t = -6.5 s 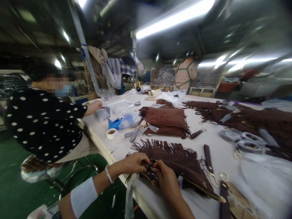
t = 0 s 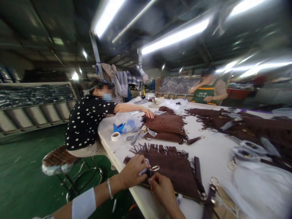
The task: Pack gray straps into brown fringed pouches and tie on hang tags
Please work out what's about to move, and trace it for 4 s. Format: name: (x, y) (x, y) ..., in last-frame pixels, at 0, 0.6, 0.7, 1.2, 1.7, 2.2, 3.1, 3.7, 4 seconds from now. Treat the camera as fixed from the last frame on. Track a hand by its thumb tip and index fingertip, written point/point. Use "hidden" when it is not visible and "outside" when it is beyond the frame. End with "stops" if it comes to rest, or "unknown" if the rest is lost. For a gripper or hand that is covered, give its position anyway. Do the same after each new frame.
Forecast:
coiled gray strap: (145, 167) (145, 167) (146, 166) (146, 167) (144, 167) (136, 163) stops
left hand: (145, 177)/(151, 169) (145, 182)/(154, 171) (146, 181)/(154, 172) (149, 171)/(149, 175) (150, 167)/(150, 171) (148, 175)/(149, 176) (147, 178)/(148, 180) (147, 179)/(149, 182) (146, 181)/(149, 184)
right hand: (152, 178)/(152, 185) (152, 179)/(152, 186) (152, 179)/(152, 185) (153, 183)/(153, 182) (148, 191)/(149, 191) (149, 187)/(147, 187) (150, 179)/(156, 176) stops

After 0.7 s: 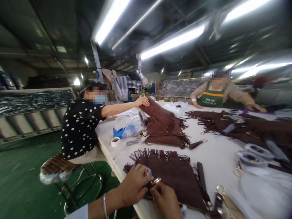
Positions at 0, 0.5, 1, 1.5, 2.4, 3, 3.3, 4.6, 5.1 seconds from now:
coiled gray strap: (147, 174) (147, 175) (145, 175) (136, 171) stops
left hand: (147, 190)/(155, 180) (150, 179)/(151, 184) (151, 175)/(151, 180) (149, 184)/(151, 186) (148, 187)/(150, 190) (148, 189)/(150, 192) (148, 191)/(151, 194) (149, 195)/(151, 200) unknown
right hand: (154, 188)/(153, 196) (154, 193)/(155, 192) (150, 202)/(150, 203) (150, 198)/(148, 197) (151, 188)/(157, 185) (152, 191)/(156, 186) (152, 190)/(156, 187) (150, 197)/(154, 193) (149, 196)/(154, 192)

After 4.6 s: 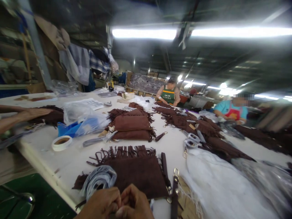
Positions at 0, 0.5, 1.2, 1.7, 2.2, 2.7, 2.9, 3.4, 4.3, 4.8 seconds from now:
brown fringed pouch: (132, 175) (132, 175) (132, 175) (132, 175) (132, 175) (132, 175) (132, 182) (132, 173) (130, 168) (129, 167)
coiled gray strap: (99, 181) (100, 181) (100, 182) (102, 183) (88, 212) outside outside outside (117, 203) (118, 201)
right hand: (117, 211)/(122, 202) (116, 211)/(122, 202) (122, 211)/(121, 202) (132, 215)/(131, 207) outside/(127, 218) outside outside outside/(126, 218) (132, 193)/(128, 187) (132, 183)/(130, 189)

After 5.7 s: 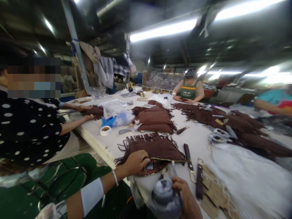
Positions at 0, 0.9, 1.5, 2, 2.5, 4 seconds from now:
coiled gray strap: (164, 196) (164, 185) (164, 183) (168, 183) (182, 205) (168, 182)
left hand: (149, 160)/(147, 161) (150, 164)/(150, 159) (145, 164)/(150, 158) (145, 165)/(151, 159) (145, 164)/(151, 159) (151, 157)/(151, 157)
right hand: (175, 198)/(172, 189) (163, 186)/(161, 172) (165, 183)/(162, 178) (168, 183)/(167, 183) (177, 166)/(178, 168) (188, 196)/(171, 189)

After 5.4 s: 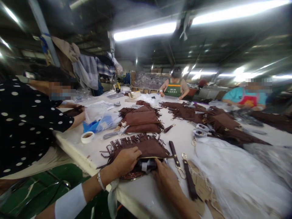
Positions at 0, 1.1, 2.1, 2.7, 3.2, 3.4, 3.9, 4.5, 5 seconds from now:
brown fringed pouch: (141, 152) (139, 161) (136, 159) (140, 155) (141, 156) (139, 156) (140, 159) (143, 151) (143, 151)
left hand: (138, 158)/(141, 158) (163, 156)/(170, 158) (145, 157)/(150, 153) (132, 175)/(134, 173) (125, 195)/(126, 198) (123, 198)/(123, 201) (118, 187)/(122, 186) (137, 170)/(139, 165) (200, 194)/(204, 183)
right hand: (158, 169)/(154, 159) (169, 164)/(169, 164) (159, 163)/(156, 157) (165, 157)/(162, 151) (166, 158)/(162, 152) (165, 158)/(161, 152) (166, 158)/(162, 151) (201, 188)/(203, 185) (214, 192)/(208, 194)

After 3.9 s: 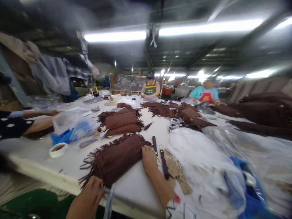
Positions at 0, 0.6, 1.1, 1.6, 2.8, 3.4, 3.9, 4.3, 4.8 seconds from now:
brown fringed pouch: (120, 158) (122, 150) stops
kraft paper hang tag: hidden hidden (175, 170) (185, 150) (136, 173) (121, 180) hidden hidden hidden
left hand: (97, 191)/(103, 189) (116, 169)/(118, 164) (171, 174)/(173, 164) (166, 166)/(169, 154) (116, 187)/(120, 192) (98, 178)/(102, 177) (97, 177)/(98, 176) (96, 177)/(96, 180) (95, 187)/(97, 181)
right hand: (144, 152)/(141, 147) (171, 168)/(173, 166) (179, 168)/(176, 171) (190, 151)/(187, 156) (114, 184)/(113, 185) (111, 168)/(110, 172) (110, 164)/(108, 169) stops

